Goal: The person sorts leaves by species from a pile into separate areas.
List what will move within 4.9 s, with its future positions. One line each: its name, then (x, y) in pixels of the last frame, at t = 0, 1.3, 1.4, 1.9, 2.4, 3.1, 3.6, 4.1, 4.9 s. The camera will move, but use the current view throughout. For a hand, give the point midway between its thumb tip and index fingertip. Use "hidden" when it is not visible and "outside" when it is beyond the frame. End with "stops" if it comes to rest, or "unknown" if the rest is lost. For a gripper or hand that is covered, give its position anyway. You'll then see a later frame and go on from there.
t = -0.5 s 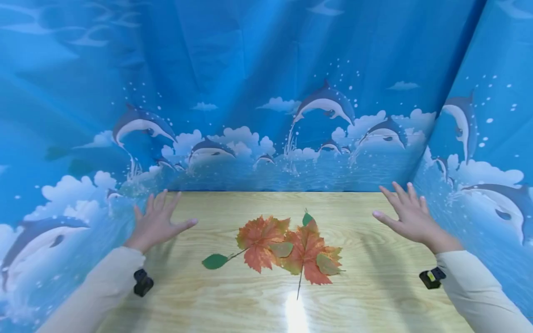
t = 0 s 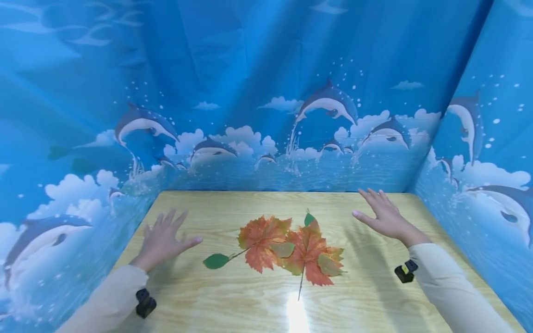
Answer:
left hand: (192, 225) (208, 263) (207, 263) (209, 262) stops
right hand: (356, 201) (320, 209) (318, 210) (314, 213) (311, 214) (309, 218) stops

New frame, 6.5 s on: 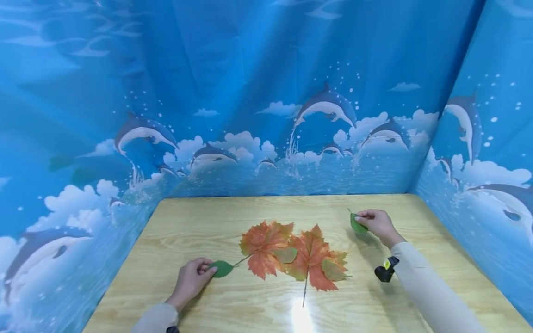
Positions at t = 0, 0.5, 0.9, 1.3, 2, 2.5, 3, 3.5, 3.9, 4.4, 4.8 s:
small green leaf: (357, 224) (377, 254) stops
small green leaf: (221, 269) (221, 269) (221, 269) (221, 267) (239, 238) (303, 221) (358, 238) (369, 252) stops
left hand: (213, 267) (214, 267) (213, 267) (211, 267) (229, 239) (295, 223) (352, 244) (370, 261) stops
right hand: (356, 218) (375, 248) stops

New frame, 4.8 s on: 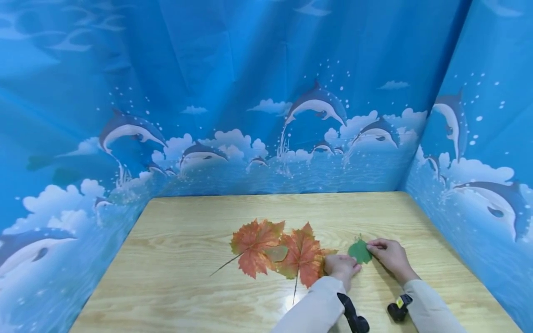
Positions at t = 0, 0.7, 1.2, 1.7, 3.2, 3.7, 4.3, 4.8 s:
left hand: (356, 259) (357, 259) (361, 261) (341, 238) (267, 251) stops
right hand: (369, 246) (369, 247) (368, 247) (368, 247) (367, 247) (367, 247) (366, 242) (335, 271)

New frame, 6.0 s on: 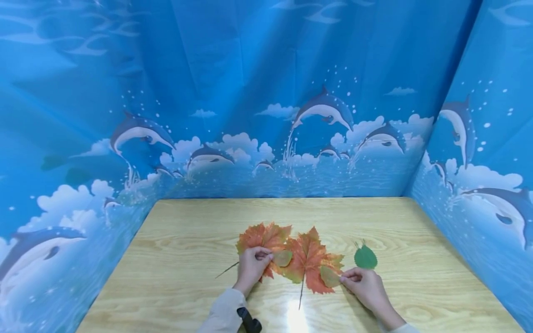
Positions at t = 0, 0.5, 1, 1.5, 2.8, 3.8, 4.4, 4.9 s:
small yellow-brown leaf: (283, 258) (278, 245) (222, 231) (189, 247) (192, 251) stops
small yellow-brown leaf: (330, 277) (330, 277) (330, 277) (330, 277) (318, 266) (220, 243) (202, 245) (200, 245)
left hand: (272, 255) (265, 241) (211, 232) (176, 250) stops
right hand: (341, 280) (341, 280) (341, 280) (341, 280) (329, 268) (231, 246) (212, 249) (205, 255)

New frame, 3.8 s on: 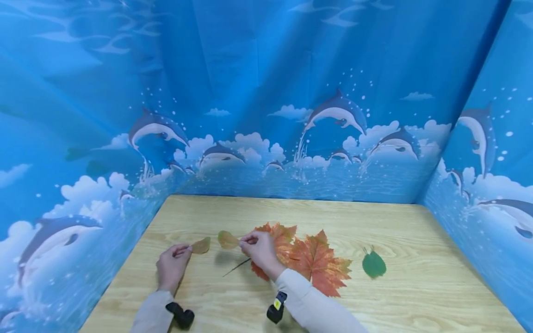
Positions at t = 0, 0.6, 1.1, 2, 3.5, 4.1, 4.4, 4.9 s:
small yellow-brown leaf: (228, 240) (211, 241) (209, 241) (202, 246) stops
right hand: (239, 243) (220, 246) (213, 251) (208, 254) (257, 238) (306, 255) (315, 272) (321, 282)

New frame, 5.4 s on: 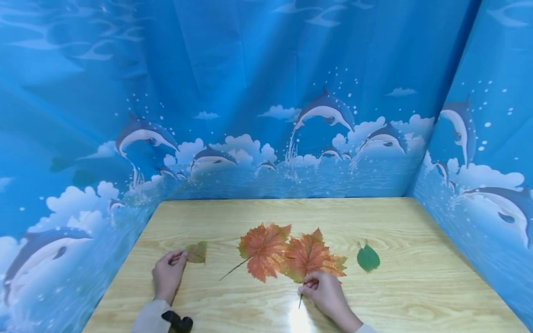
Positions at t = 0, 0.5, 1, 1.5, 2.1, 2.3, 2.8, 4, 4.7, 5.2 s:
rounded orange maple leaf: (265, 251) (265, 251) (265, 251) (265, 251) (265, 251) (265, 251) (265, 251) (265, 248) (260, 242) (269, 228)
left hand: (183, 252) (183, 252) (183, 252) (183, 252) (181, 252) (178, 247) (229, 253) (240, 263) (235, 262) (261, 262)

